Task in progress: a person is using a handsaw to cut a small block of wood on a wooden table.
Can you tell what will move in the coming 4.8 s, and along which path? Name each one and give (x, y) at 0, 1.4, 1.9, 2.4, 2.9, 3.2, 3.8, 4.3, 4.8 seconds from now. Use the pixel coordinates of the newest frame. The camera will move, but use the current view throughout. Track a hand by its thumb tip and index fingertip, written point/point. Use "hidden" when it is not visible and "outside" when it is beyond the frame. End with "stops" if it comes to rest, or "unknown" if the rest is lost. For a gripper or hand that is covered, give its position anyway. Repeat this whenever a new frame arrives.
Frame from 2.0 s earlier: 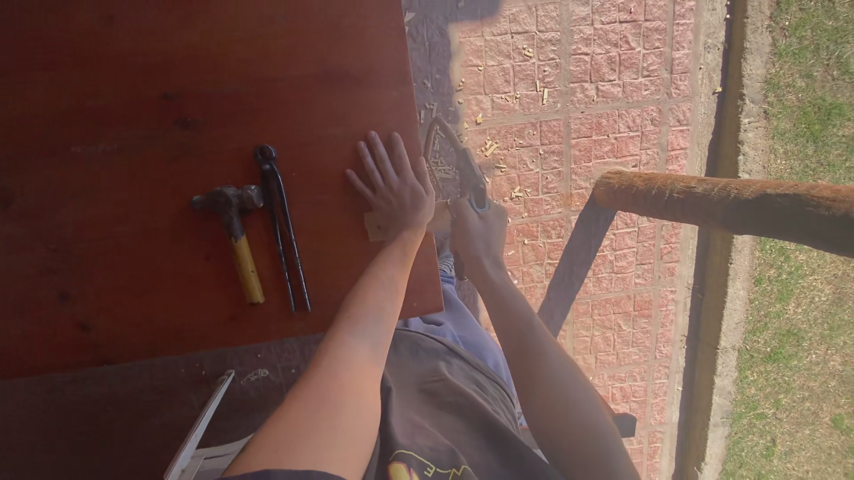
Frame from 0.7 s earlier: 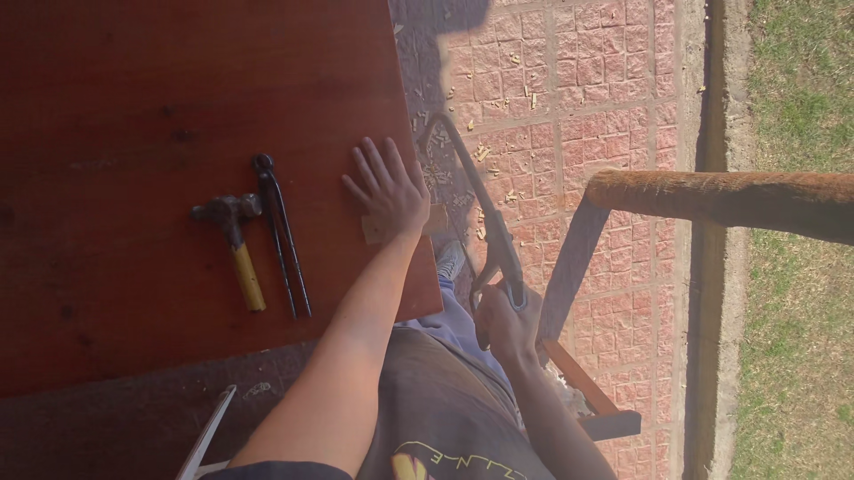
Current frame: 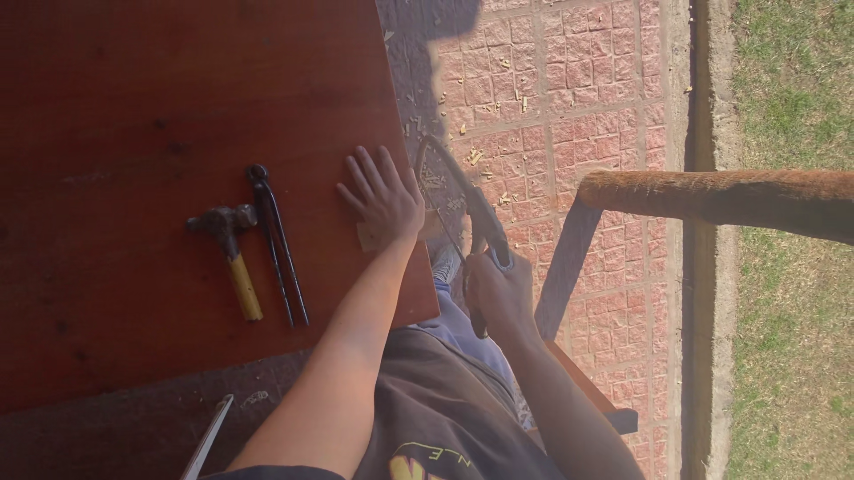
metal hacksaw with gray handle: (478, 207) (499, 239) (478, 265) (478, 267) (474, 264) (475, 264) (482, 259) (477, 247) (488, 227)
left hand: (408, 170)/(382, 149) (403, 171)/(381, 149) (395, 173)/(379, 153) (403, 181)/(383, 157) (413, 177)/(386, 153) (414, 179)/(386, 154) (419, 183)/(388, 152) stops
right hand: (473, 261)/(476, 285) (484, 320)/(482, 347) (467, 349)/(464, 374) (468, 343)/(466, 366) (463, 342)/(460, 368) (466, 346)/(464, 377) (477, 347)/(470, 373) (478, 327)/(492, 352) (480, 293)/(483, 322)

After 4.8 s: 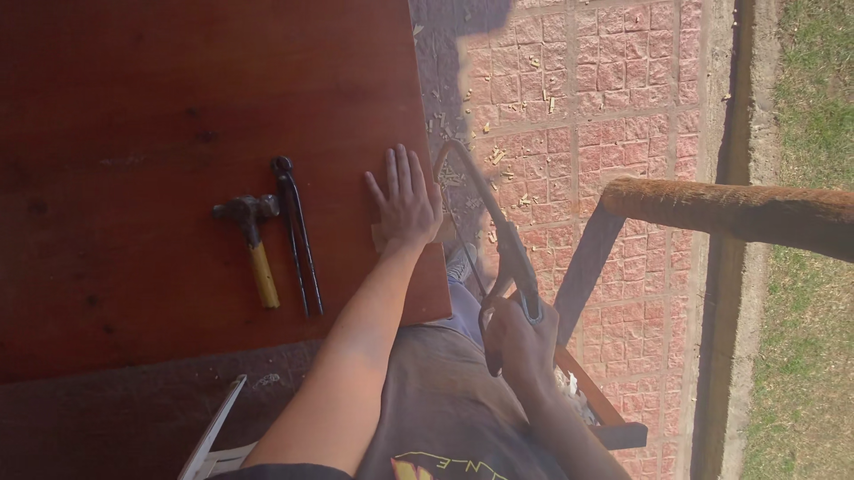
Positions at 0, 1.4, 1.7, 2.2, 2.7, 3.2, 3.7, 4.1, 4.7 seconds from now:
metal hacksaw with gray handle: (506, 233) (483, 186) (509, 227) (509, 227) (495, 200) (488, 194) (478, 190) (479, 196) (494, 198)
right hand: (493, 299)/(494, 328) (476, 244)/(479, 259) (503, 291)/(524, 312) (500, 289)/(501, 311) (489, 261)/(492, 276) (480, 241)/(476, 250) (471, 241)/(468, 257) (472, 241)/(468, 253) (488, 246)/(485, 258)

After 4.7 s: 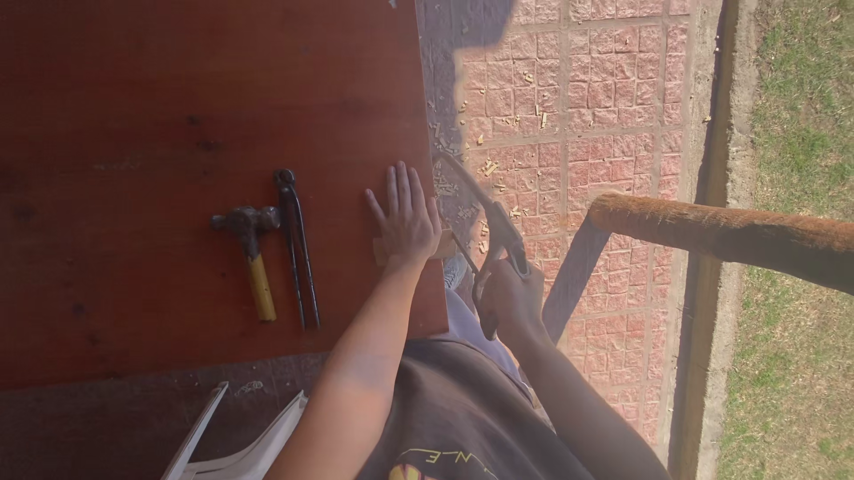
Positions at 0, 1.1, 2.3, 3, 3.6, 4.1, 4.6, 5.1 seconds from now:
metal hacksaw with gray handle: (498, 220) (503, 222) (533, 238) (534, 244) (521, 238) (525, 252) (524, 249) (499, 230)
right hand: (490, 267)/(487, 279) (499, 280)/(501, 295) (522, 289)/(534, 313) (524, 294)/(553, 319) (508, 287)/(514, 313) (509, 300)/(540, 327) (512, 299)/(540, 327) (491, 279)/(520, 305)

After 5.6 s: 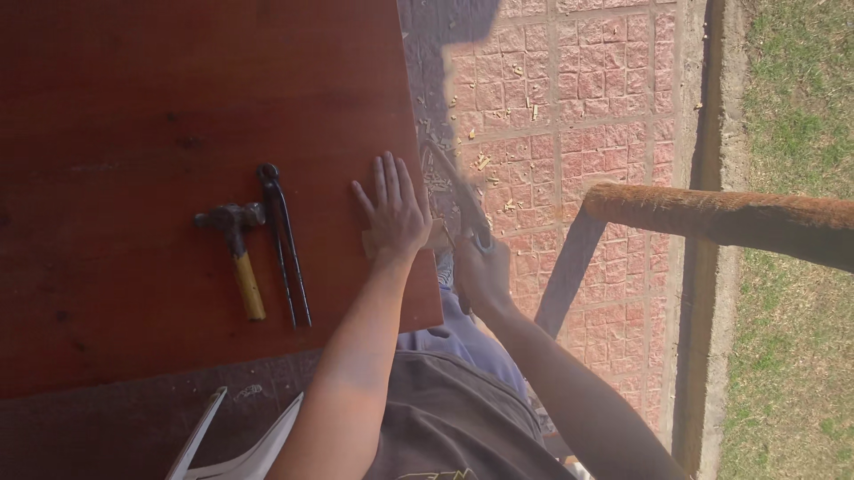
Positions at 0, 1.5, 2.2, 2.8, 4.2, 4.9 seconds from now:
metal hacksaw with gray handle: (467, 204) (463, 198) (467, 205) (479, 233) (472, 247) (481, 245)
right hand: (464, 251)/(465, 271) (455, 228)/(455, 240) (455, 234)/(458, 246) (466, 297)/(471, 318) (461, 329)/(456, 350) (469, 316)/(465, 338)

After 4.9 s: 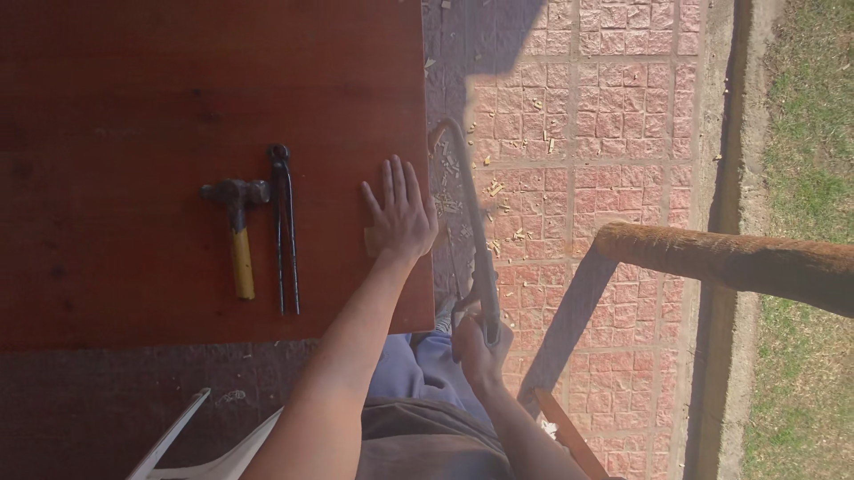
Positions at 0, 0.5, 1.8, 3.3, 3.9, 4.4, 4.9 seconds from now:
metal hacksaw with gray handle: (480, 244) (478, 230) (479, 228) (480, 226) (497, 247) (490, 238) (464, 189)
right hand: (462, 316)/(455, 339) (459, 309)/(453, 327) (463, 294)/(462, 314) (463, 292)/(464, 309) (476, 313)/(481, 338) (471, 285)/(471, 304) (457, 202)/(455, 209)

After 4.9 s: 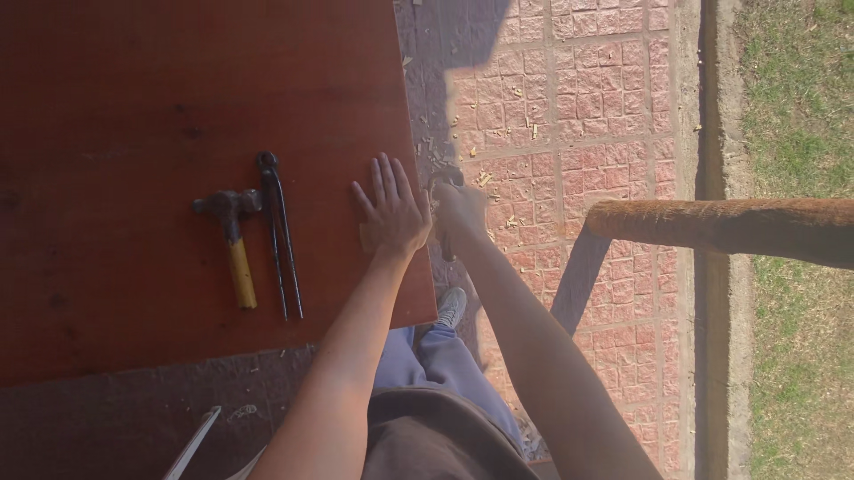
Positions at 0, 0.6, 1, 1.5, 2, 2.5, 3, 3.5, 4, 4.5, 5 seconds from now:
metal hacksaw with gray handle: (451, 179) (471, 192) (451, 189) (464, 189) (456, 219) (457, 217) (464, 212) (458, 206) (464, 207) (459, 200) (459, 201)
right hand: (445, 193)/(445, 199) (459, 242)/(464, 253) (450, 267)/(448, 280) (449, 268)/(449, 287) (449, 302)/(452, 323) (448, 309)/(449, 325) (452, 308)/(449, 323) (450, 304)/(447, 316) stops

